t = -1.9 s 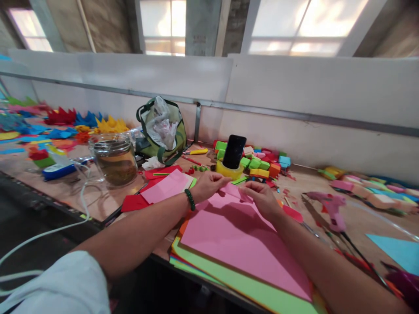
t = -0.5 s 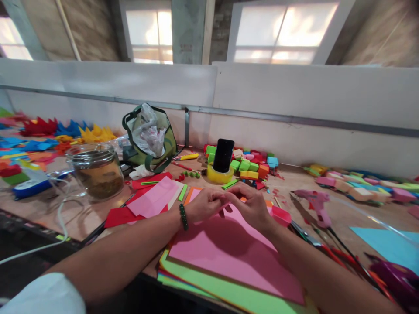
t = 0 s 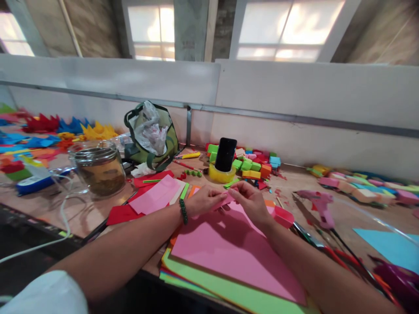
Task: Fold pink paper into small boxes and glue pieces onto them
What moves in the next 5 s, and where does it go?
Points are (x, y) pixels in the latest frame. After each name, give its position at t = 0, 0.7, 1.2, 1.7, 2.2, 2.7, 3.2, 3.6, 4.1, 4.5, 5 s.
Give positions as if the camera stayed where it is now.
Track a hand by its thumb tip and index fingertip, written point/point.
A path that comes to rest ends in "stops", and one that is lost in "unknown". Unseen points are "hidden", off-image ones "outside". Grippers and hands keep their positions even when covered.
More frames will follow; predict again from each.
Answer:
small creased pink paper: (228, 199) (223, 207) (224, 216) (225, 219) (229, 215) (225, 214) (234, 212) (230, 214) (236, 222) (234, 224) (231, 224)
left hand: (232, 193)/(231, 206) (215, 208)/(217, 203) (218, 228)/(216, 228) (226, 237)/(219, 233) (225, 237)/(219, 234) (223, 236)/(219, 233) (228, 223)/(220, 218) (221, 217)/(215, 226) (231, 224)/(228, 226) (232, 226)/(218, 229) (226, 250)/(228, 248)
right hand: (231, 189)/(232, 192) (230, 203)/(233, 208) (227, 210)/(235, 213) (223, 218)/(234, 213) (231, 210)/(241, 209) (224, 215)/(235, 210) (245, 200)/(243, 199) (246, 222)/(240, 218) (246, 216)/(252, 211) (247, 218)/(245, 203) (237, 230)/(241, 221)

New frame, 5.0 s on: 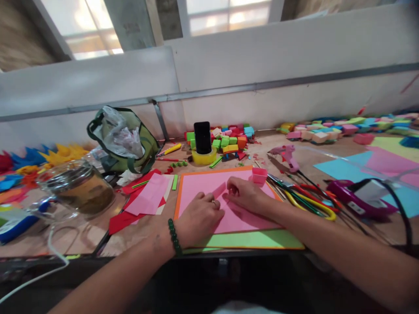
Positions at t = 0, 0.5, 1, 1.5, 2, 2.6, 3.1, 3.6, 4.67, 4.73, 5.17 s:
small creased pink paper: (221, 194) (219, 197) (215, 194) (214, 194) (213, 203) (220, 205) (220, 199) (221, 201) (208, 167) (208, 167) (215, 168)
left hand: (220, 215)/(222, 213) (213, 225)/(219, 224) (212, 203)/(213, 183) (211, 195)/(217, 181) (211, 212)/(208, 191) (210, 207)/(214, 211) (214, 209)/(214, 210) (212, 214)/(208, 218) unknown
right hand: (227, 197)/(228, 190) (234, 193)/(234, 189) (232, 204)/(212, 197) (234, 207)/(224, 211) (226, 203)/(217, 197) (225, 194)/(226, 189) (229, 213)/(228, 212) (235, 203)/(232, 197) (214, 178)/(211, 171) (215, 177)/(210, 170) (217, 172)/(218, 165)

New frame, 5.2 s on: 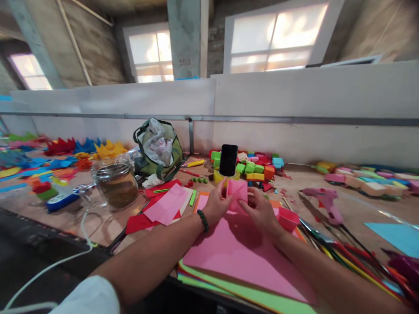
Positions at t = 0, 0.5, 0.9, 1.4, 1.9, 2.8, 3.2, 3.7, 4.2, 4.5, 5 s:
right hand: (239, 200)/(241, 193) (243, 197)/(245, 187) (242, 196)/(246, 187) (250, 193)/(249, 180) (248, 203)/(239, 198) (244, 195)/(252, 190) (244, 194)/(245, 191) (243, 194)/(245, 198) (243, 196)/(245, 196) (244, 198)/(245, 195) (246, 200)/(245, 194)

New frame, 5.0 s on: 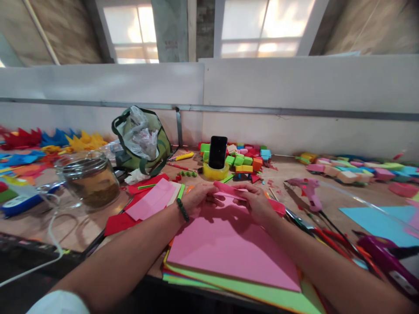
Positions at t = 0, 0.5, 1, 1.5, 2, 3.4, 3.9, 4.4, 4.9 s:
right hand: (235, 193)/(234, 187) (237, 196)/(233, 193) (231, 194)/(230, 185) (229, 193)/(232, 190) (228, 195)/(233, 192) (234, 197)/(234, 193) (235, 200)/(230, 195) (234, 202)/(229, 199) (235, 201)/(230, 199)

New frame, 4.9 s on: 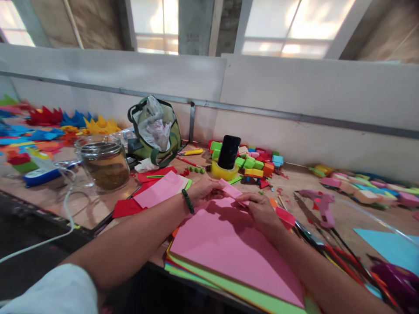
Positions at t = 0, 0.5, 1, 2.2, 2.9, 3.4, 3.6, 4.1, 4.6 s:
small creased pink paper: (232, 191) (233, 193) (234, 193) (230, 196) (230, 194) (230, 196) (231, 198) (235, 197) (233, 206)
left hand: (225, 187)/(225, 188) (226, 190)/(226, 192) (227, 193)/(224, 193) (227, 187)/(225, 186) (226, 190)/(227, 184) (226, 191)/(226, 184) (229, 195)/(227, 185) (228, 195)/(228, 186) (228, 212)/(225, 212)
right hand: (243, 204)/(239, 201) (240, 202)/(239, 200) (237, 198)/(235, 184) (238, 204)/(234, 199) (243, 205)/(236, 199) (245, 206)/(236, 200) (243, 207)/(235, 202) (239, 200)/(240, 188) (237, 208)/(237, 203)

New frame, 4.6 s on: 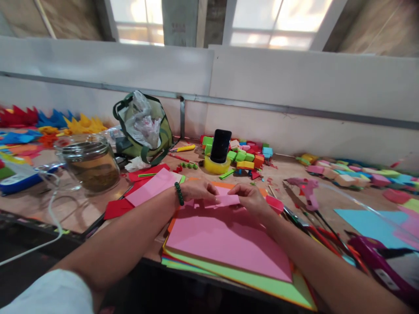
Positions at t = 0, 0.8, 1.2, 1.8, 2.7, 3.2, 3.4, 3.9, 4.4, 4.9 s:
small creased pink paper: (227, 198) (225, 195) (226, 196) (233, 194) (235, 200) (234, 201) (235, 203) (232, 202) (229, 197) (224, 198)
left hand: (221, 203)/(219, 204) (222, 201)/(215, 201) (225, 204)/(222, 206) (230, 189)/(224, 190) (227, 187)/(225, 197) (229, 189)/(229, 191) (228, 191)/(229, 192) (225, 193)/(228, 188) (223, 194)/(227, 188) (223, 204)/(228, 196)
right hand: (230, 199)/(230, 195) (229, 193)/(230, 185) (224, 197)/(226, 187) (234, 186)/(236, 182) (229, 188)/(232, 190) (227, 190)/(231, 192) (226, 191)/(231, 187) (227, 192)/(230, 189) (224, 197)/(229, 191) (222, 201)/(225, 196)

